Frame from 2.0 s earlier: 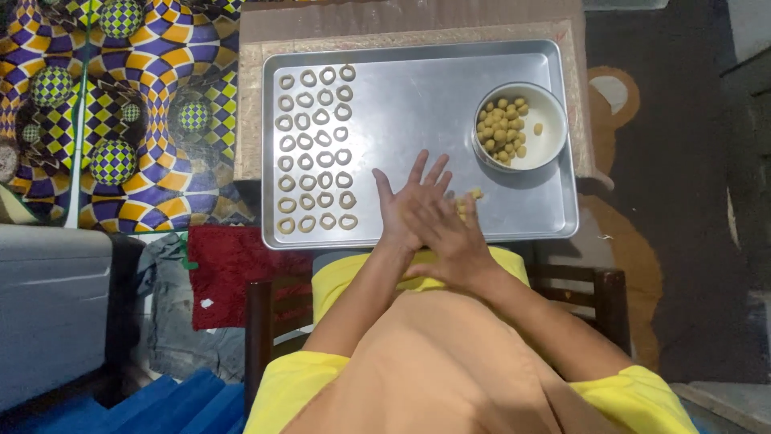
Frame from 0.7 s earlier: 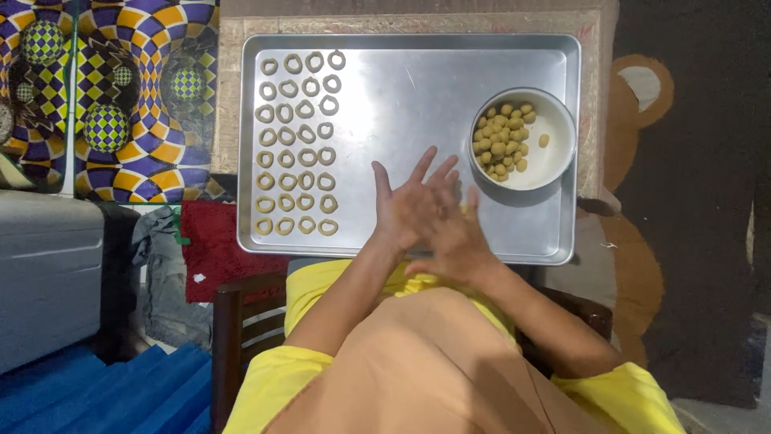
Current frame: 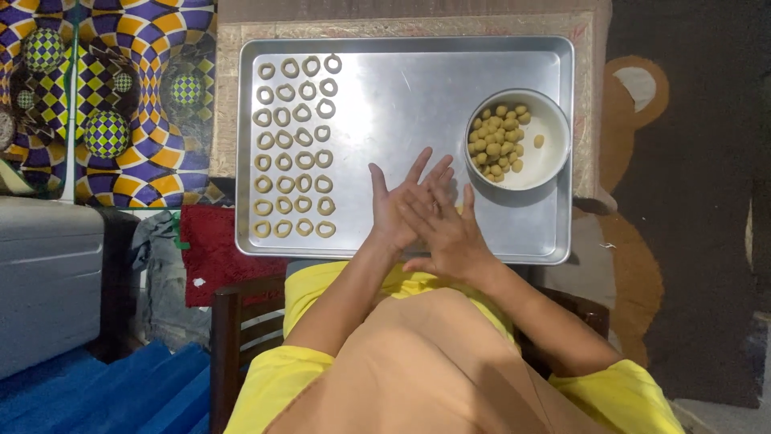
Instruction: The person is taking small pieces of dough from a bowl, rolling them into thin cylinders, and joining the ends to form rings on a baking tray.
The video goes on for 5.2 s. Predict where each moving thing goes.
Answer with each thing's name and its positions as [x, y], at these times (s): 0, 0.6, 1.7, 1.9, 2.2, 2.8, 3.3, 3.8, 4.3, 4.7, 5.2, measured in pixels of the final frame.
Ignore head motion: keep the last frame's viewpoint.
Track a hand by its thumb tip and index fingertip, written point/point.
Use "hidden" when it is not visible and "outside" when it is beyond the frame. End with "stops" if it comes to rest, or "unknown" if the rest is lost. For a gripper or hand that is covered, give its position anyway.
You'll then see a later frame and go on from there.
small yellow dough piece: hidden hidden hidden hidden hidden hidden [416, 212] [422, 216] [416, 218] [427, 211] [441, 202]
left hand: [365, 164]/[427, 147] [365, 165]/[422, 146] [371, 163]/[430, 147] [370, 165]/[435, 150] [372, 165]/[437, 151] [368, 163]/[432, 148] [372, 168]/[438, 153] [372, 171]/[440, 156] [389, 167]/[446, 161] [394, 173]/[448, 169] [368, 181]/[424, 168]
right hand: [403, 272]/[399, 202] [398, 277]/[397, 206] [403, 263]/[408, 196] [404, 266]/[411, 192] [400, 272]/[402, 200] [397, 271]/[401, 199] [411, 254]/[417, 187] [427, 233]/[422, 185] [419, 221]/[414, 208] [409, 228]/[414, 222] [445, 199]/[438, 195]

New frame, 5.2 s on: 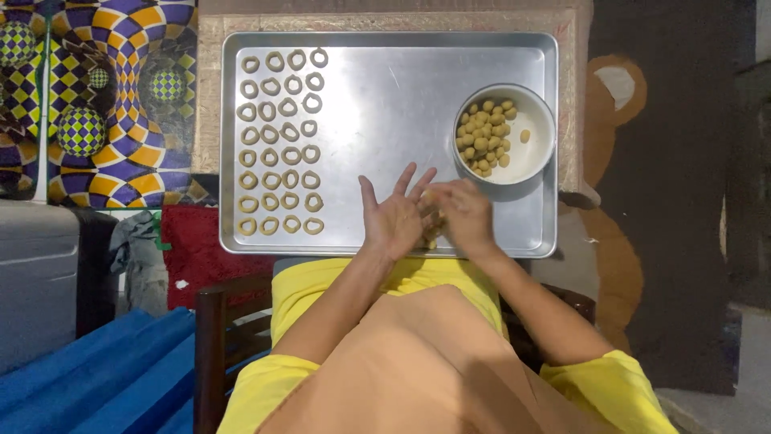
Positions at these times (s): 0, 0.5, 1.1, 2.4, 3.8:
small yellow dough piece: [430, 197] [414, 211] hidden hidden [469, 209]
left hand: [357, 176]/[413, 163] [355, 168]/[416, 153] [361, 164]/[393, 154] [355, 164]/[410, 147] [346, 156]/[411, 137]
right hand: [434, 194]/[428, 190] [408, 214]/[406, 202] [444, 213]/[444, 213] [389, 247]/[401, 185] [385, 290]/[377, 213]

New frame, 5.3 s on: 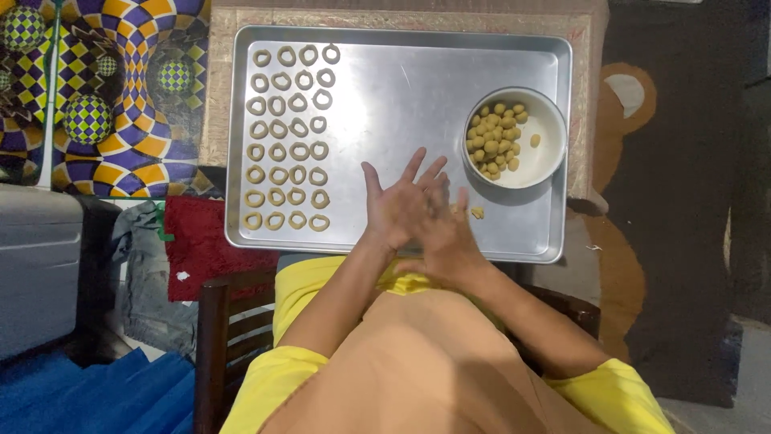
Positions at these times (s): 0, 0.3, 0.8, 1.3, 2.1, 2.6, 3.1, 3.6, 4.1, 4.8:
small yellow dough piece: hidden hidden hidden hidden [396, 205] [391, 208] [386, 211] [381, 213] [373, 204] hidden
left hand: [360, 164]/[421, 147] [359, 164]/[420, 148] [357, 163]/[419, 146] [356, 163]/[417, 148] [355, 160]/[419, 151] [357, 157]/[416, 150] [352, 160]/[411, 151] [334, 168]/[396, 155] [323, 160]/[382, 142] [344, 164]/[402, 154]
right hand: [396, 275]/[397, 205] [389, 283]/[383, 212] [392, 273]/[391, 203] [390, 270]/[393, 197] [381, 257]/[395, 188] [366, 266]/[379, 198] [366, 266]/[377, 200] [411, 225]/[407, 207] [378, 253]/[404, 260] [365, 253]/[377, 192]

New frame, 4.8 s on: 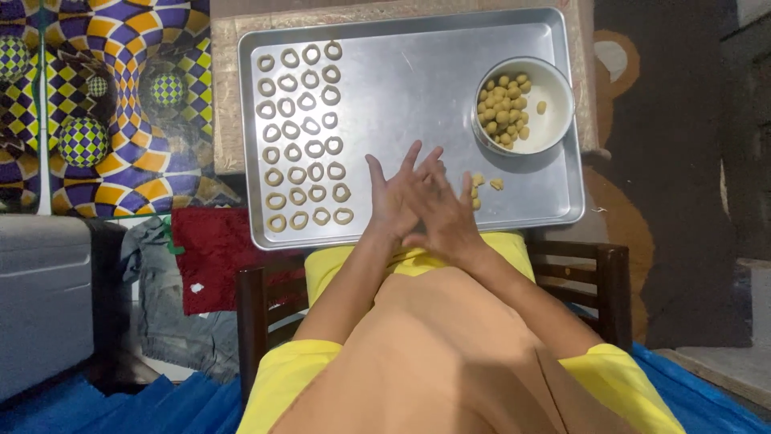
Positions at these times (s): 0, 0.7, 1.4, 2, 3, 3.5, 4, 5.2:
small yellow dough piece: hidden hidden [421, 187] [423, 174] [367, 214] [363, 212] [359, 211] [357, 220]
left hand: [363, 158]/[418, 142] [363, 155]/[416, 136] [374, 152]/[435, 140] [424, 162]/[428, 165] [359, 206]/[360, 207] [361, 204]/[360, 204] [357, 211]/[357, 207] [348, 213]/[349, 214]
right hand: [397, 241]/[401, 181] [395, 253]/[394, 188] [425, 203]/[425, 156] [432, 177]/[432, 157] [387, 201]/[388, 198] [373, 201]/[373, 200] [369, 202]/[364, 198] [367, 207]/[361, 204]

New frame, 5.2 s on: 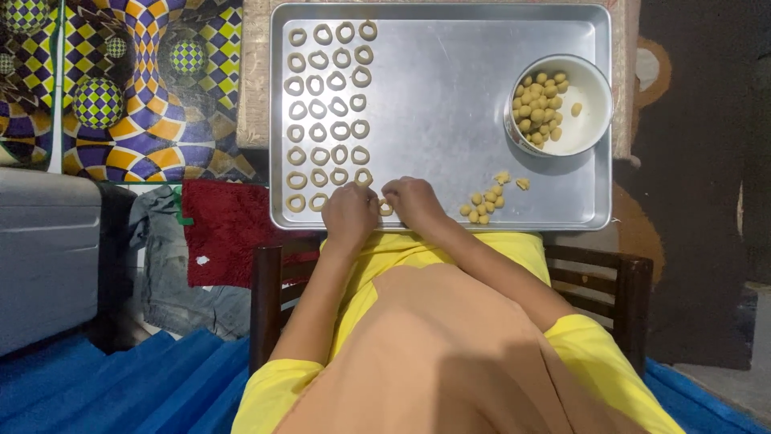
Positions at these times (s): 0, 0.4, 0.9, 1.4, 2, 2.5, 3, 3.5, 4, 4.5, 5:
left hand: [371, 200]/[372, 201] [371, 200]/[376, 203] [378, 203]/[374, 204] [364, 185]/[363, 180] [395, 138]/[436, 128] [374, 145]/[423, 124] [372, 143]/[422, 122] [376, 145]/[428, 125] [376, 146]/[434, 127] [380, 151]/[442, 134] [379, 151]/[438, 133]
right hand: [389, 196]/[384, 192] [396, 210]/[394, 207] [389, 200]/[388, 200] [464, 200]/[468, 199] [415, 222]/[420, 181] [409, 252]/[415, 187] [410, 260]/[412, 193] [410, 260]/[412, 195] [409, 261]/[406, 194] [414, 241]/[424, 176] [416, 236]/[424, 176]

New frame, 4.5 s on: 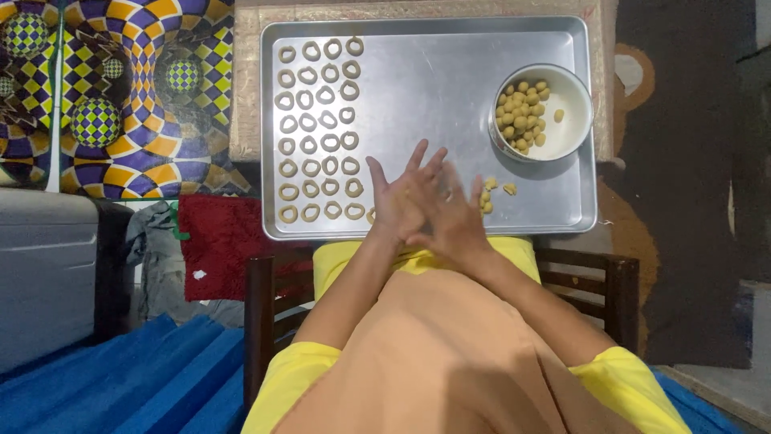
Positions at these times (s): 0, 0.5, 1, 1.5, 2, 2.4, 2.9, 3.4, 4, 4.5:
left hand: [366, 158]/[426, 140] [366, 159]/[422, 140] [373, 160]/[434, 144] [372, 160]/[426, 143] [379, 142]/[432, 120] [366, 128]/[433, 126] [361, 149]/[425, 145] [361, 161]/[437, 138] [364, 169]/[434, 150] [351, 161]/[421, 143]
right hand: [401, 245]/[409, 182] [403, 240]/[409, 181] [409, 232]/[416, 165] [392, 251]/[398, 178] [406, 178]/[421, 113] [398, 175]/[417, 113] [390, 184]/[401, 124] [409, 134]/[415, 105] [411, 107]/[434, 95] [421, 244]/[402, 171]

